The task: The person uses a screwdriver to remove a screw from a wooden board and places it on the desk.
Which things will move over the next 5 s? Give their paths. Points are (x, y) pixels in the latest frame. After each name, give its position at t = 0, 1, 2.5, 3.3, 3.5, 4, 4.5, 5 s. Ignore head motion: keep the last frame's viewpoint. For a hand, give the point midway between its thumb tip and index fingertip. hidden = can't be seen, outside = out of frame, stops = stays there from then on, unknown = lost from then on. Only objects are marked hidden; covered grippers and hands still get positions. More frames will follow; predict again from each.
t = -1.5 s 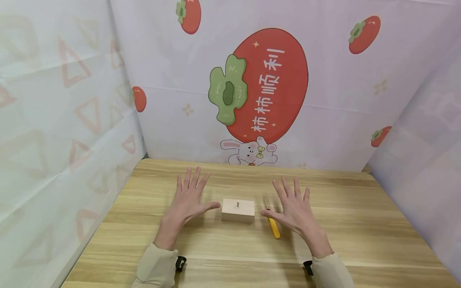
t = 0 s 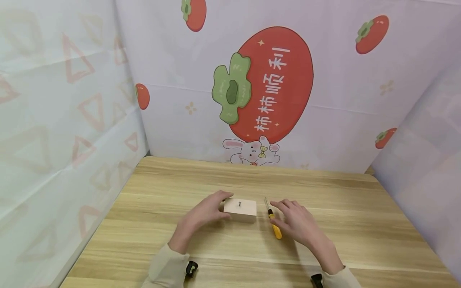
yellow-handled screwdriver: (274, 222) (272, 217) (274, 215) (254, 191) (249, 188) (244, 187) stops
right hand: (271, 213) (273, 225) (273, 218) (254, 187) (249, 184) (243, 182) stops

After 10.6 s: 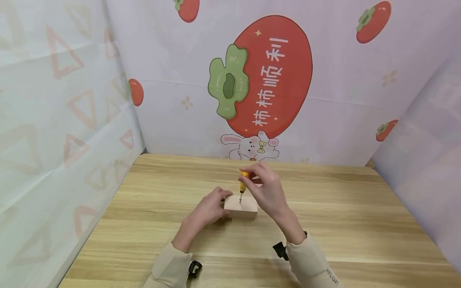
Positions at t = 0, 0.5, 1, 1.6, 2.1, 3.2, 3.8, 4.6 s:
right hand: (240, 177) (233, 187) (236, 177) (239, 176) (243, 172) (241, 174) stops

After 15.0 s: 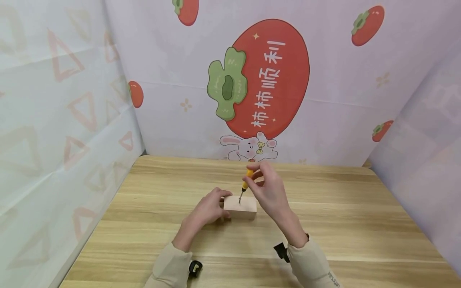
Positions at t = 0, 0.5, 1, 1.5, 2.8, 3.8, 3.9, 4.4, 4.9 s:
yellow-handled screwdriver: (246, 184) (245, 185) (244, 186) (245, 185) (248, 183) (266, 184) (268, 185) (274, 189) (278, 192)
left hand: (232, 207) (232, 207) (232, 207) (231, 207) (232, 207) (242, 201) stops
right hand: (245, 175) (241, 178) (241, 179) (245, 176) (250, 176) (271, 182) (273, 182) (278, 187) (281, 192)

